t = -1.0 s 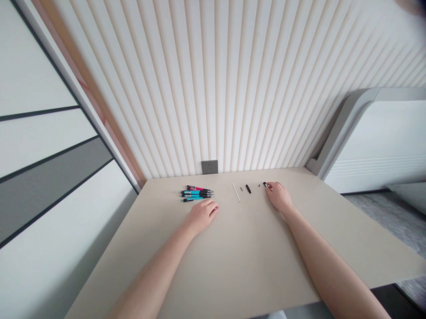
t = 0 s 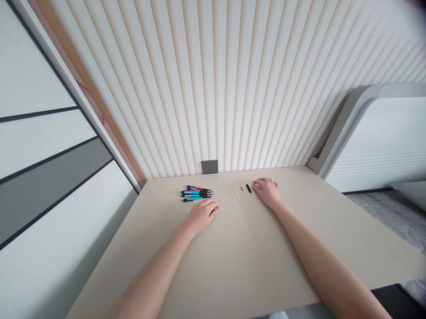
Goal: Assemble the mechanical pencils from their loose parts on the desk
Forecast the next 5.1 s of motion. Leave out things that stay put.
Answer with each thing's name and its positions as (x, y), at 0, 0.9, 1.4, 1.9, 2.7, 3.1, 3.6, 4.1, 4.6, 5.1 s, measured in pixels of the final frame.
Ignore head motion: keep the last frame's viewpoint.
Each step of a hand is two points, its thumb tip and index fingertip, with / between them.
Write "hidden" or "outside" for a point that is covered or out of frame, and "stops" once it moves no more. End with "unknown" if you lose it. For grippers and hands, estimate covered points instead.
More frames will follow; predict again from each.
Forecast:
left hand: (217, 209)/(219, 211) (220, 208)/(222, 209) (220, 211)/(223, 212) (220, 211)/(222, 214) (213, 203)/(215, 202) (201, 200)/(204, 197) (200, 199)/(202, 195) (202, 201)/(204, 198) (220, 209)/(224, 207) (221, 211)/(222, 208)
right hand: (254, 186)/(253, 184) (225, 208)/(222, 207) (257, 185)/(258, 187) (261, 186)/(263, 189) (271, 189)/(268, 183) (268, 186)/(267, 181) (254, 189)/(250, 186) (248, 192)/(245, 192) (228, 209)/(225, 208) (229, 209)/(226, 210)

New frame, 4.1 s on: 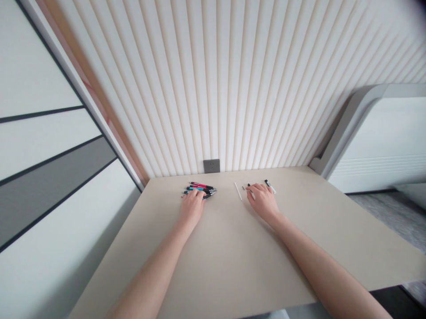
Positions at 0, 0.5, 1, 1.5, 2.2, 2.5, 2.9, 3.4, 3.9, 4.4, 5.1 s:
teal pencil barrel with black cap: hidden hidden (223, 208) (223, 202) (223, 203) (223, 201) (223, 202) (223, 201) (223, 201) (218, 194) (224, 206)
black pencil grip with metal tip: hidden (227, 205) (231, 207) (236, 202) (236, 201) (236, 200) (237, 202) (236, 201) (239, 199) (247, 197) (242, 202)
left hand: (204, 199)/(206, 197) (222, 208)/(225, 206) (222, 210)/(224, 207) (217, 204)/(216, 202) (217, 205)/(216, 206) (218, 204)/(218, 203) (218, 204)/(219, 201) (217, 203)/(219, 200) (217, 202)/(218, 200) (212, 198)/(213, 194) (218, 205)/(223, 203)
right hand: (249, 191)/(246, 191) (229, 208)/(226, 206) (231, 208)/(227, 209) (237, 202)/(235, 206) (236, 202)/(232, 202) (236, 202)/(232, 201) (235, 203)/(233, 203) (235, 203)/(232, 201) (237, 202)/(233, 199) (242, 195)/(240, 197) (238, 201)/(238, 206)

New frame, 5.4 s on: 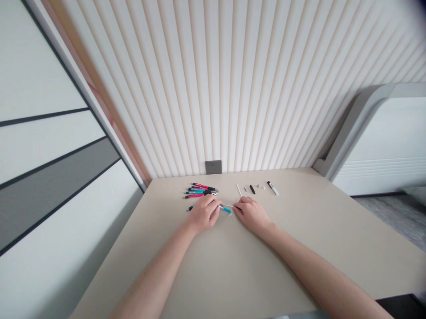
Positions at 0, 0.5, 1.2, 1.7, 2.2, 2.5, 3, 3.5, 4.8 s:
left hand: (219, 208)/(224, 207) (217, 208)/(221, 207) (219, 208)/(222, 208) (219, 208)/(223, 208) (220, 209)/(223, 208) (220, 209)/(224, 208) (221, 209)/(224, 208) (221, 209)/(225, 208) (218, 204)/(220, 195)
right hand: (235, 208)/(235, 211) (230, 219)/(229, 219) (270, 185)/(269, 186) (268, 185)/(266, 188) (269, 188)/(265, 188) (266, 189)/(262, 186) (265, 188)/(263, 189) (266, 187)/(263, 188) (233, 207)/(228, 202)

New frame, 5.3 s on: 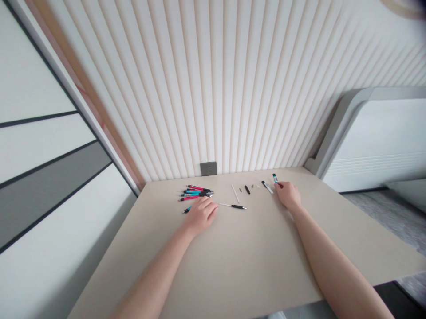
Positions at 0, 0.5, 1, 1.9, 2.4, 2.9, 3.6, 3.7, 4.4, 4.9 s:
black pencil grip with metal tip: (238, 207) (238, 207) (238, 207) (238, 207) (238, 207) (234, 210) (233, 202) (235, 198) (239, 198) (241, 200)
left hand: (217, 208)/(219, 210) (217, 209)/(218, 212) (217, 210)/(219, 212) (217, 210)/(221, 207) (217, 211)/(221, 210) (219, 213)/(223, 208) (218, 210)/(222, 205) (216, 209)/(223, 202) stops
right hand: (275, 183)/(274, 185) (275, 186)/(275, 186) (276, 186)/(275, 186) (274, 186)/(273, 187) (243, 196)/(243, 197) (231, 211)/(231, 211) (229, 203)/(228, 199) (232, 200)/(231, 196) (236, 198)/(233, 198) (237, 197)/(233, 200)

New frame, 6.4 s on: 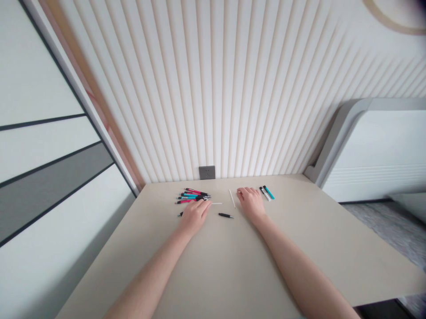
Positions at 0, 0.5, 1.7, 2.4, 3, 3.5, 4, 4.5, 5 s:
thin white refill tube: (216, 203) (225, 195) (228, 191) (226, 194) (226, 193) (227, 196) (225, 192) (225, 193) (225, 196)
left hand: (210, 206)/(213, 204) (225, 193)/(228, 195) (236, 207)/(238, 204) (233, 211)/(236, 202) (232, 211)/(235, 207) (231, 208)/(232, 208) (232, 209)/(234, 205) (232, 210)/(234, 206) (225, 210)/(228, 211)
right hand: (239, 193)/(237, 193) (239, 193)/(239, 195) (238, 195)/(238, 199) (241, 198)/(238, 196) (240, 199)/(237, 199) (241, 198)/(239, 199) (240, 198)/(236, 196) (240, 198)/(237, 197) (228, 217)/(228, 217)

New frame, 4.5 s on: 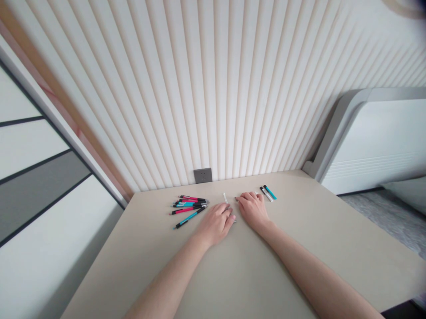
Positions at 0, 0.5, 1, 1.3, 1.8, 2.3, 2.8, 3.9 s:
black pencil grip with metal tip: hidden (229, 221) (223, 223) (221, 223) (223, 221) (221, 226) (223, 225) (222, 220)
left hand: (234, 217)/(235, 211) (226, 219)/(229, 218) (218, 226)/(224, 225) (220, 226)/(223, 226) (223, 231)/(222, 231) (222, 228)/(220, 232) (223, 228)/(222, 231) (219, 222)/(218, 234)
right hand: (241, 202)/(237, 200) (229, 225)/(230, 225) (226, 222)/(224, 223) (223, 222)/(221, 218) (227, 216)/(222, 215) (226, 217)/(226, 227) (226, 216)/(234, 232) (226, 217)/(222, 216)

